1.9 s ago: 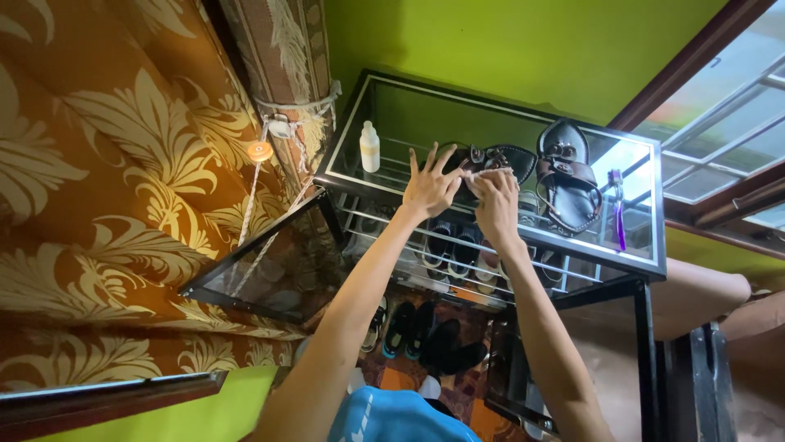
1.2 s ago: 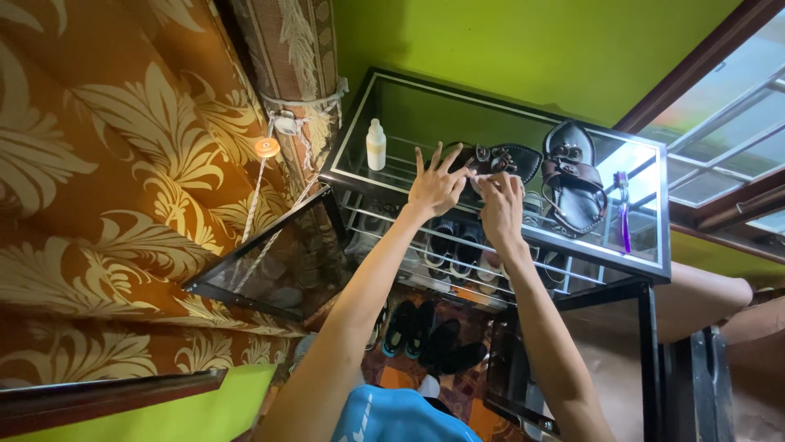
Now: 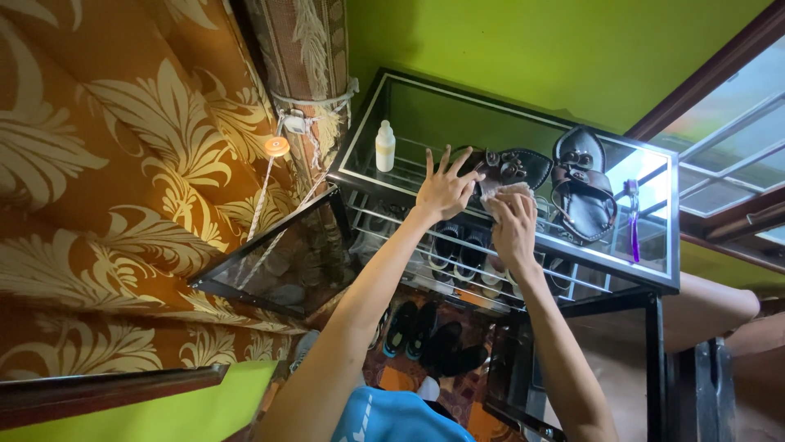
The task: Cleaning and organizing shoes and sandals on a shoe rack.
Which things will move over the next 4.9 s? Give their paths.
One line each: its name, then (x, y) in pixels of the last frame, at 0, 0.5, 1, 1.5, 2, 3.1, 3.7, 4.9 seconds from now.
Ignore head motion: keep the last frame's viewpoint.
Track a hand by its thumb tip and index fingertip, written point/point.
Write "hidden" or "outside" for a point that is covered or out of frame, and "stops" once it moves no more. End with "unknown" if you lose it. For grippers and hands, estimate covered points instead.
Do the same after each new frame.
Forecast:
pale wiping cloth: (507, 194) (520, 185) (509, 195) (513, 201) (538, 193) (510, 191) (457, 158) (469, 170)
left hand: (472, 184)/(480, 176) (473, 185)/(479, 177) (472, 185)/(481, 176) (472, 185)/(480, 179) (486, 185)/(494, 175) (502, 195)/(492, 190) (453, 177)/(448, 171) (496, 195)/(500, 176)
right hand: (504, 220)/(491, 199) (519, 204)/(517, 180) (505, 225)/(494, 204) (509, 227)/(497, 214) (536, 210)/(540, 189) (541, 191)/(545, 184) (498, 222)/(526, 175) (520, 182)/(540, 164)

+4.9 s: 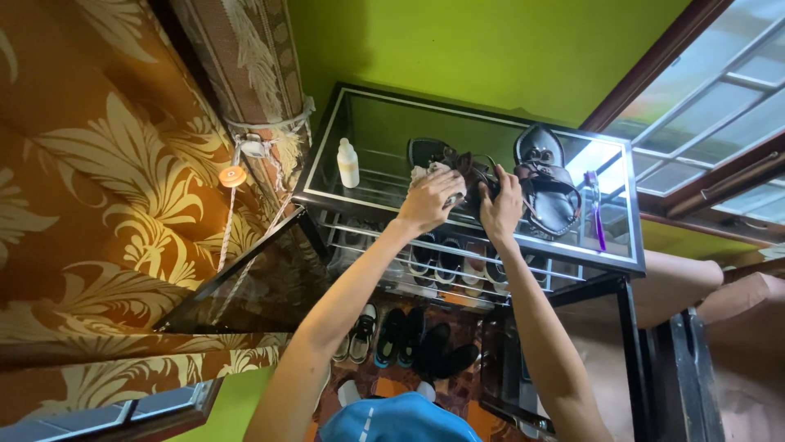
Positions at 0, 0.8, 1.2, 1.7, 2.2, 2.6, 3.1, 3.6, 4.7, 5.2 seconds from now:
pale wiping cloth: (432, 178) (452, 185) (434, 193) (438, 189) (439, 188) (442, 184) (434, 192) (438, 192) (439, 191) (436, 204)
left hand: (460, 200)/(462, 181) (458, 202)/(469, 180) (434, 218)/(446, 198) (453, 204)/(452, 187) (449, 206)/(453, 190) (463, 204)/(463, 182) (448, 211)/(449, 194) (449, 216)/(456, 194) (456, 208)/(460, 183) (442, 226)/(452, 203)
right hand: (482, 185)/(498, 166) (482, 186)/(497, 168) (485, 187)/(480, 172) (485, 203)/(469, 178) (486, 201)/(471, 178) (483, 197)/(471, 178) stops

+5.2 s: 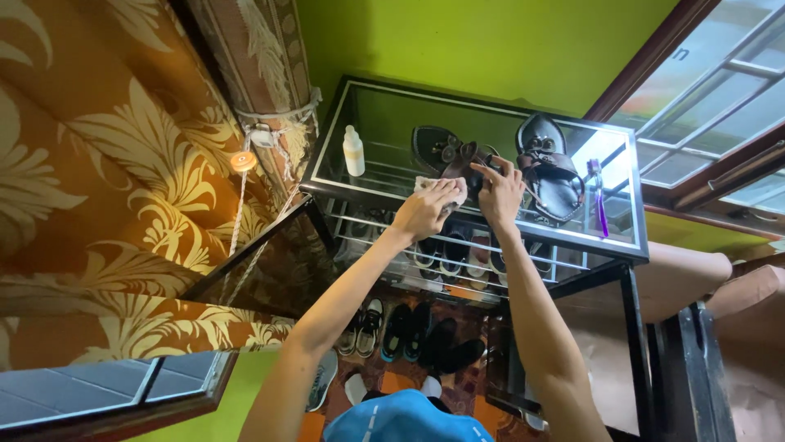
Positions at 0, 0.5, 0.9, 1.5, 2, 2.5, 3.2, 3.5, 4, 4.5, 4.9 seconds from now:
pale wiping cloth: (442, 189) (440, 186) (450, 186) (440, 202) (451, 175) (446, 184) (440, 184) (448, 205) (452, 175) (448, 196) (444, 217)
left hand: (448, 210)/(457, 188) (451, 207)/(459, 185) (460, 208)/(472, 188) (445, 227)/(465, 208) (472, 190)/(471, 164) (450, 210)/(473, 191) (452, 196)/(451, 172) (445, 228)/(468, 210) (462, 189)/(467, 165) (446, 220)/(469, 200) (448, 235)/(460, 226)
right hand: (486, 181)/(474, 164) (494, 192)/(500, 168) (487, 195)/(498, 176) (479, 196)/(485, 180) (479, 198)/(488, 177) (479, 196)/(489, 174) (481, 197)/(488, 179) (479, 196)/(486, 179) (479, 197)/(489, 175) stops

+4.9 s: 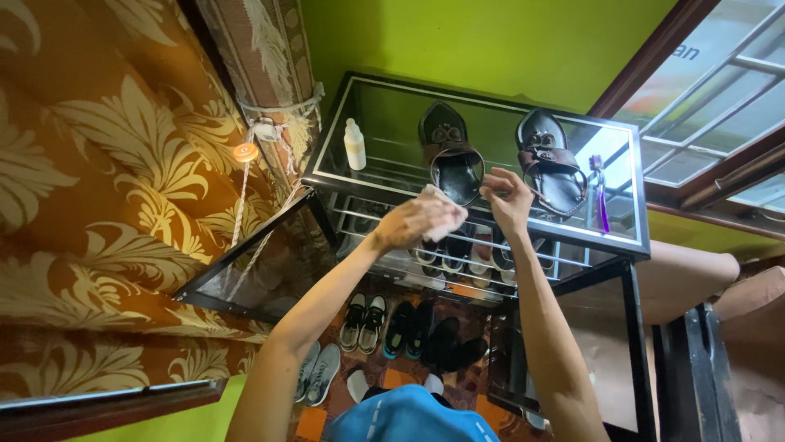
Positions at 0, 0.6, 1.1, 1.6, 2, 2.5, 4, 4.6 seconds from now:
pale wiping cloth: (442, 211) (399, 152) (413, 144) (404, 157) (396, 161) (402, 162) (404, 153) (406, 172)
left hand: (445, 229)/(457, 220) (390, 154)/(391, 147) (407, 155)/(410, 134) (423, 172)/(422, 149) (408, 177)/(412, 154) (417, 179)/(422, 157) (426, 165)/(422, 142) (425, 186)/(425, 161)
right hand: (483, 190)/(492, 169) (461, 202)/(473, 185) (484, 186)/(493, 170) (488, 187)/(496, 172) stops

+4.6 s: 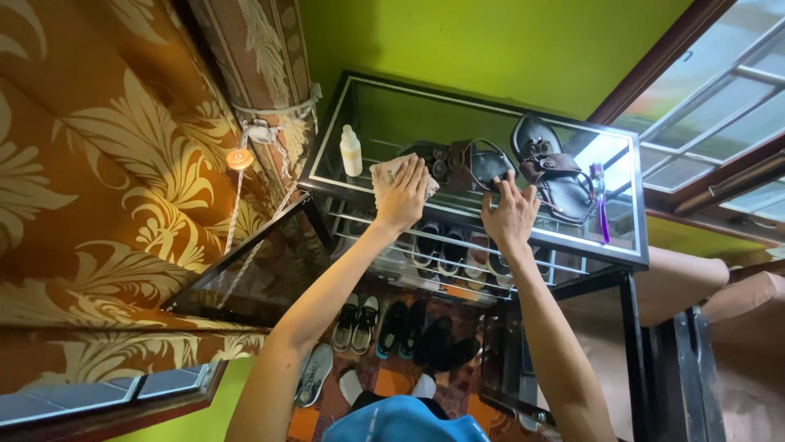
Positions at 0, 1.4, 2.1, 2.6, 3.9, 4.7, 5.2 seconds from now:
dark leather sandal: (459, 165) (454, 163) (456, 163) (462, 160) (442, 163) (448, 166) (447, 172)
pale wiping cloth: (402, 176) (422, 185) (419, 183) (401, 160) (468, 200) (508, 210) (515, 201)
left hand: (421, 190)/(422, 165) (440, 193)/(438, 174) (435, 184)/(437, 172) (418, 166)/(416, 149) (456, 206)/(472, 187) (442, 206)/(446, 188) (478, 188)/(471, 157)
right hand: (488, 196)/(497, 180) (485, 196)/(493, 181) (486, 195)/(495, 181) (489, 194)/(497, 180) (499, 198)/(484, 203) (510, 199)/(533, 181) (516, 210)/(530, 200)

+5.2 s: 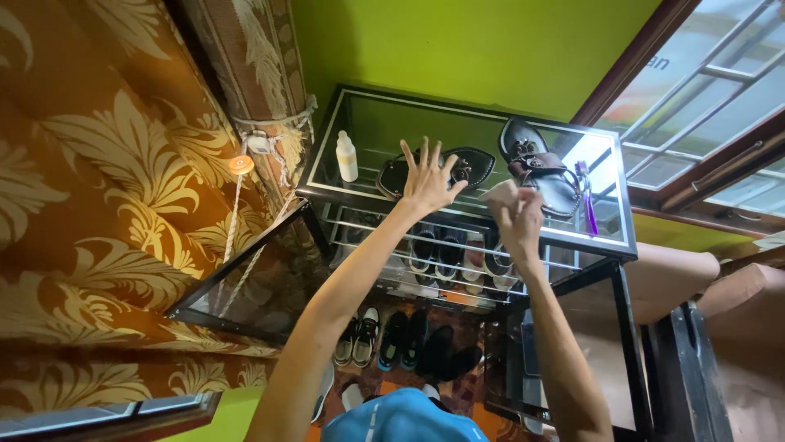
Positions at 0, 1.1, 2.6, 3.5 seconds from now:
pale wiping cloth: (503, 195) (495, 170) (498, 168) (503, 195)
left hand: (466, 185)/(458, 156) (455, 170)/(446, 153) (458, 172)/(448, 156) (445, 156)/(432, 145)
right hand: (504, 203)/(517, 193) (488, 197)/(479, 170) (491, 194)/(479, 169) (521, 190)/(521, 176)

